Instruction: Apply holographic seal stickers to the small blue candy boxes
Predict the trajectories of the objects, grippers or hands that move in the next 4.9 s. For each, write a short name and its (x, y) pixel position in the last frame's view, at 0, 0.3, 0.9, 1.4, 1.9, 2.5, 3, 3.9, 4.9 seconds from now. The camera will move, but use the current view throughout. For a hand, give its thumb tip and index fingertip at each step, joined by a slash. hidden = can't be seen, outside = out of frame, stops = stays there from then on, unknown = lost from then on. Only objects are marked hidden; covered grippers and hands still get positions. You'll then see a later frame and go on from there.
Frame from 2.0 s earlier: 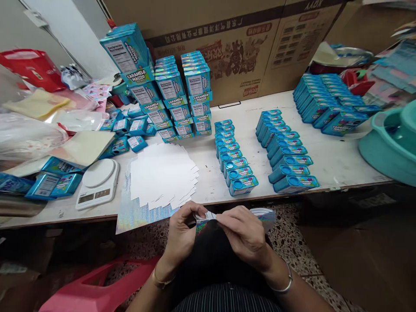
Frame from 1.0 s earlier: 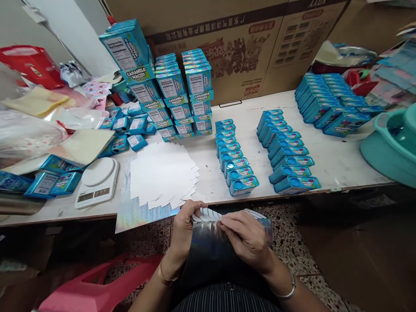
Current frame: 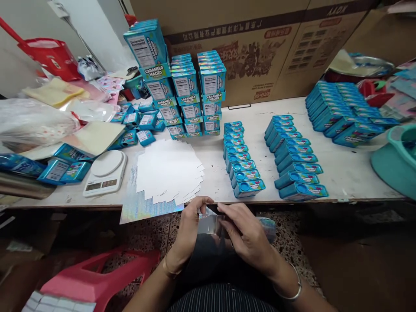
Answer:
holographic sticker sheet: (218, 241) (218, 239) (221, 249) (166, 184) (183, 175) stops
holographic seal sticker: hidden hidden hidden (254, 178) (243, 184) (242, 192) (244, 190) (250, 190) (250, 190)
holographic seal sticker: hidden hidden hidden (258, 202) (239, 198) (248, 215) (254, 213) (256, 208) (241, 179)
left hand: (217, 224)/(212, 205) (210, 216)/(213, 204) (194, 203)/(195, 195) (146, 165)/(150, 161) (172, 184)/(175, 172) (236, 187)/(232, 197) (236, 184)/(233, 196) (251, 211)/(247, 208) (234, 178)/(234, 186)
right hand: (226, 223)/(218, 204) (228, 227)/(216, 217) (251, 226)/(253, 202) (263, 167)/(279, 149) (250, 175)/(256, 161) (249, 183)/(255, 173) (253, 183)/(255, 169) (261, 175)/(263, 165) (249, 170)/(249, 153)

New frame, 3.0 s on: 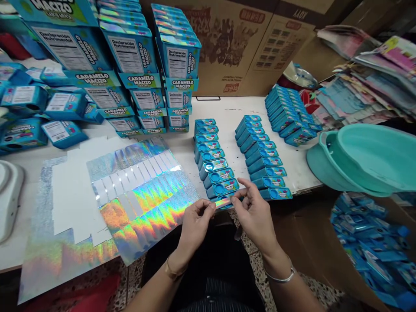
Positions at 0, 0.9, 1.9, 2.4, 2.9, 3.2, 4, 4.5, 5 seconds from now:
holographic sticker sheet: (140, 195) (140, 195) (140, 195) (140, 195) (156, 186) (160, 185) (161, 189) (156, 185) (156, 185)
holographic seal sticker: (238, 232) (243, 231) (219, 191) (223, 189) stops
holographic seal sticker: hidden hidden hidden hidden hidden hidden (202, 227) (217, 225) (214, 191)
holographic seal sticker: hidden hidden hidden hidden hidden hidden (193, 249) (206, 228) (217, 211)
left hand: (217, 203)/(213, 215) (242, 244)/(232, 231) (212, 190)/(212, 200) (94, 216)/(64, 204) (84, 209)/(97, 197) (97, 212)/(109, 200) (120, 205)/(83, 189) (212, 222)/(190, 187) (207, 196)/(203, 171)
right hand: (235, 197)/(235, 181) (249, 195)/(248, 180) (230, 182)/(229, 162) (159, 210)/(146, 189) (108, 212)/(109, 209) (111, 210)/(113, 210) (207, 221)/(208, 220) (218, 211)/(214, 217) (220, 188)/(225, 193)

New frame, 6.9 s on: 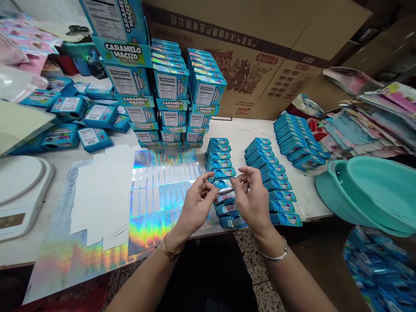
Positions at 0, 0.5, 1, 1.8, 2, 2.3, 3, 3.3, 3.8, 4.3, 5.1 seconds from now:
holographic sticker sheet: (166, 198) (166, 198) (166, 198) (166, 198) (166, 198) (166, 198) (166, 198) (169, 195) (168, 194) (169, 206) outside
holographic seal sticker: (226, 191) (222, 183) (223, 182) (226, 180) (222, 181) (221, 183) (223, 184) (226, 186) (226, 186) (226, 186) hidden
left hand: (220, 188)/(215, 174) (216, 181)/(211, 166) (216, 180)/(210, 164) (223, 177)/(217, 159) (217, 179)/(212, 162) (214, 181)/(210, 165) (210, 192)/(205, 179) (162, 198)/(149, 173) (163, 208)/(159, 175) (155, 211)/(158, 183) outside
right hand: (233, 177)/(238, 171) (226, 173)/(231, 168) (233, 175)/(233, 165) (230, 177)/(232, 183) (227, 178)/(227, 182) (230, 180)/(225, 176) (236, 181)/(228, 176) (188, 211)/(188, 191) (176, 194)/(187, 169) (192, 180)/(197, 163) outside

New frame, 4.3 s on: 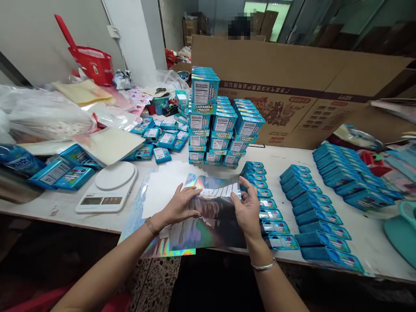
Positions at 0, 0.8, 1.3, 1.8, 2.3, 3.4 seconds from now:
holographic sticker sheet: (211, 212) outside outside outside stops
left hand: (200, 215)/(203, 192) (258, 285)/(249, 272) (274, 277)/(271, 275) (271, 264)/(272, 265) (268, 263)/(267, 259) (270, 256)/(277, 255)
right hand: (234, 192)/(238, 179) (269, 273)/(253, 259) (285, 280)/(282, 258) (293, 274)/(289, 253) (303, 275)/(298, 274) (292, 271)/(287, 268)

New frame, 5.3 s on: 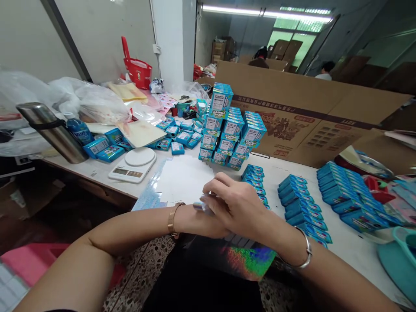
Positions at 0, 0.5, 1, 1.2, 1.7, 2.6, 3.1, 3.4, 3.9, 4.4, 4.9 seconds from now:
holographic sticker sheet: (231, 251) (235, 250) (240, 249) (224, 248) (233, 247) (223, 249) (226, 249) (230, 248) (231, 246) (233, 246) (224, 245)
holographic seal sticker: (202, 206) (202, 219) (191, 219) (164, 214) (184, 208) hidden hidden hidden hidden (187, 206) (187, 205)
holographic seal sticker: hidden (212, 205) (201, 212) (175, 202) (193, 199) hidden hidden hidden hidden (197, 193) (196, 194)
holographic seal sticker: hidden hidden (229, 230) (200, 212) (216, 205) (216, 200) (217, 201) (217, 199) (214, 195) stops
right hand: (206, 196)/(204, 197) (202, 213)/(204, 198) (256, 195)/(237, 165) (249, 228)/(245, 200) (244, 221)/(233, 208) (248, 223)/(240, 213) (251, 225)/(242, 218) (253, 225)/(248, 216) (255, 224)/(252, 213) (257, 220)/(250, 211) (246, 225)/(235, 212)

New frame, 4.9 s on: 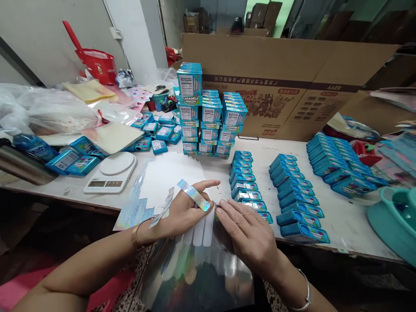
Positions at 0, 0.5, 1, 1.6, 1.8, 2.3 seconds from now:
holographic sticker sheet: (198, 262) (194, 262) (192, 257) (196, 257) (206, 244) (160, 201)
holographic seal sticker: (158, 218) (155, 221) (154, 225) (149, 217) (153, 204) hidden
holographic seal sticker: (168, 201) (165, 203) (164, 205) (162, 198) (162, 191) hidden
holographic seal sticker: (194, 195) (193, 199) (191, 200) (186, 195) (184, 185) (187, 167)
holographic seal sticker: hidden hidden hidden hidden (223, 219) (242, 170)
left hand: (217, 204)/(220, 182) (212, 205)/(218, 184) (210, 205)/(218, 185) (210, 200)/(215, 180) (202, 193)/(207, 177) (205, 174)/(205, 155)
right hand: (230, 225)/(216, 213) (229, 232)/(212, 222) (229, 240)/(212, 228) (220, 219)/(206, 211) (243, 215)/(233, 204) (246, 162)/(248, 154)

